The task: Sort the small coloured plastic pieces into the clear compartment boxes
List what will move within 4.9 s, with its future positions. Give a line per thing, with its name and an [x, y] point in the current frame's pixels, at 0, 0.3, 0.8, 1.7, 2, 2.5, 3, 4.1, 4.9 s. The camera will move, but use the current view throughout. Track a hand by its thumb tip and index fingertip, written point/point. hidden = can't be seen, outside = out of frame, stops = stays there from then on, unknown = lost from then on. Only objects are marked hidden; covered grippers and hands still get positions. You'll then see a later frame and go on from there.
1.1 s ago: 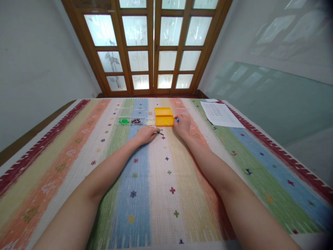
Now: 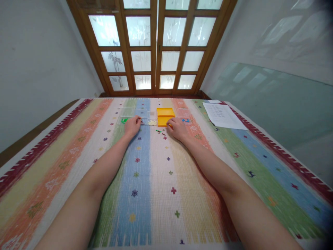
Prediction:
left hand: [140, 121]/[141, 119] [127, 118]/[127, 117] [130, 119]/[132, 117] [153, 130]/[154, 130] [141, 121]/[142, 122] [148, 127]/[150, 124] [155, 132]/[156, 132] [125, 116]/[123, 116] [153, 128]/[153, 126]
right hand: [168, 125]/[166, 126] [161, 131]/[161, 132] [159, 134]/[158, 135] [163, 130]/[162, 132] [163, 130]/[163, 132] [163, 129]/[163, 131] [163, 129]/[163, 131] [163, 130]/[163, 132] [169, 124]/[168, 125]

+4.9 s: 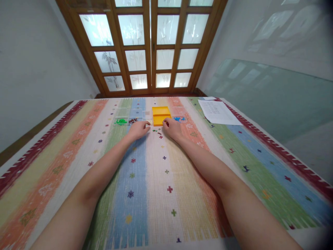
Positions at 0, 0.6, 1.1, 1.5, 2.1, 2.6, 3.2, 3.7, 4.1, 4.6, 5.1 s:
left hand: [148, 127]/[149, 125] [153, 132]/[155, 133] [151, 129]/[152, 129] [131, 119]/[131, 120] [145, 126]/[146, 126] [149, 130]/[150, 131] [116, 119]/[116, 120] [126, 118]/[128, 118] [157, 135]/[162, 134] [156, 135]/[158, 136] [153, 133]/[154, 134]

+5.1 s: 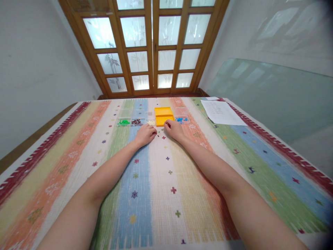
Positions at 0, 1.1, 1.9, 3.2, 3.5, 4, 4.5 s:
left hand: [155, 134]/[157, 135] [140, 122]/[141, 117] [157, 137]/[163, 136] [152, 130]/[153, 130] [138, 122]/[140, 121] [125, 118]/[126, 118] [157, 136]/[159, 136]

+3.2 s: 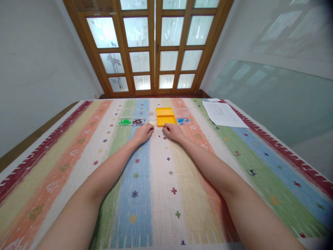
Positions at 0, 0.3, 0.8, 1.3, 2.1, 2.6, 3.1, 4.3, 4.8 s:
left hand: [153, 131]/[154, 131] [139, 121]/[141, 121] [127, 118]/[128, 117] [158, 137]/[160, 137] [136, 120]/[137, 120] [127, 119]/[127, 118] [136, 118]/[138, 116] [161, 133]/[161, 124] [161, 133]/[160, 124]
right hand: [164, 128]/[163, 130] [164, 130]/[162, 131] [163, 130]/[162, 131] [166, 126]/[165, 128] [164, 129]/[164, 131] [164, 129]/[164, 131] [181, 113]/[178, 111] [176, 127]/[177, 118] [176, 112]/[176, 114]

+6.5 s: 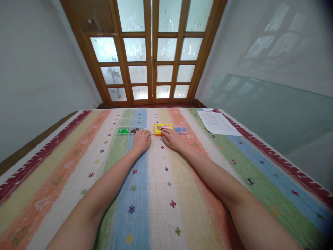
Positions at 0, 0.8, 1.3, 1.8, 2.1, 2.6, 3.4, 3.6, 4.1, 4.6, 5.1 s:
yellow plastic case: [163, 129] [163, 130] [163, 130] [163, 130] [163, 130] [163, 130] [167, 129] [171, 128] [173, 128] [174, 127] [178, 127]
clear box of green pieces: [123, 130] [123, 130] [124, 131] [124, 131] [127, 132] [122, 133] [126, 132] [129, 132] [130, 132] [133, 132] [136, 132]
clear box of dark brown pieces: [134, 130] [134, 130] [136, 130] [137, 131] [136, 131] [138, 131] [141, 130] [145, 131] [147, 131] [145, 130] [151, 130]
clear box of white pieces: [151, 131] [149, 132] [149, 132] [149, 132] [149, 132] [149, 132] [153, 131] [156, 131] [157, 131] [157, 131] [164, 130]
clear box of blue pieces: [181, 130] [181, 130] [181, 130] [181, 130] [181, 130] [181, 130] [184, 129] [189, 129] [189, 129] [189, 129] [194, 128]
left hand: [150, 138]/[152, 133] [142, 127]/[143, 122] [136, 132]/[136, 127] [135, 132]/[135, 130] [134, 133]/[134, 130] [137, 139]/[135, 129] [144, 140]/[142, 129] [149, 139]/[146, 129] [146, 135]/[145, 127] [141, 134]/[140, 128] [146, 137]/[143, 128]
right hand: [162, 138]/[160, 133] [163, 138]/[159, 134] [163, 138]/[160, 134] [164, 138]/[160, 134] [164, 138]/[160, 134] [163, 137]/[160, 133] [171, 134]/[171, 127] [175, 133]/[175, 127] [158, 136]/[157, 127] [158, 139]/[156, 130] [171, 133]/[174, 126]

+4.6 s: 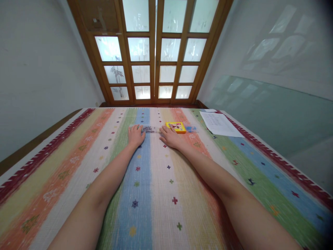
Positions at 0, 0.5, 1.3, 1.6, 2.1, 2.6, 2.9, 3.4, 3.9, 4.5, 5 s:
yellow plastic case: [176, 127] [180, 127] [182, 125] stops
clear box of green pieces: [139, 129] [142, 129] [145, 129] [146, 129] stops
clear box of dark brown pieces: [148, 129] [154, 129] [157, 129] stops
clear box of white pieces: [160, 130] [166, 129] [169, 128] stops
clear box of blue pieces: [191, 129] [197, 129] [199, 126] [199, 126] [197, 126] [196, 126] [197, 126] [197, 126] [197, 127] stops
left hand: [144, 133]/[143, 127] [149, 136]/[146, 127] [152, 136]/[151, 129] [154, 140]/[154, 132] [154, 139]/[154, 132] [154, 137]/[154, 131] [153, 135]/[154, 130] [153, 134]/[153, 130] [152, 134]/[152, 130] [154, 135]/[153, 127] [154, 136]/[153, 127]
right hand: [160, 138]/[159, 130] [173, 133]/[176, 126] [186, 129]/[190, 124] [187, 131]/[189, 124] [194, 129]/[190, 124] [199, 130]/[196, 124] [192, 130]/[193, 127] [195, 126]/[196, 123] [195, 128]/[197, 125] [172, 131]/[172, 125] [173, 130]/[172, 124]

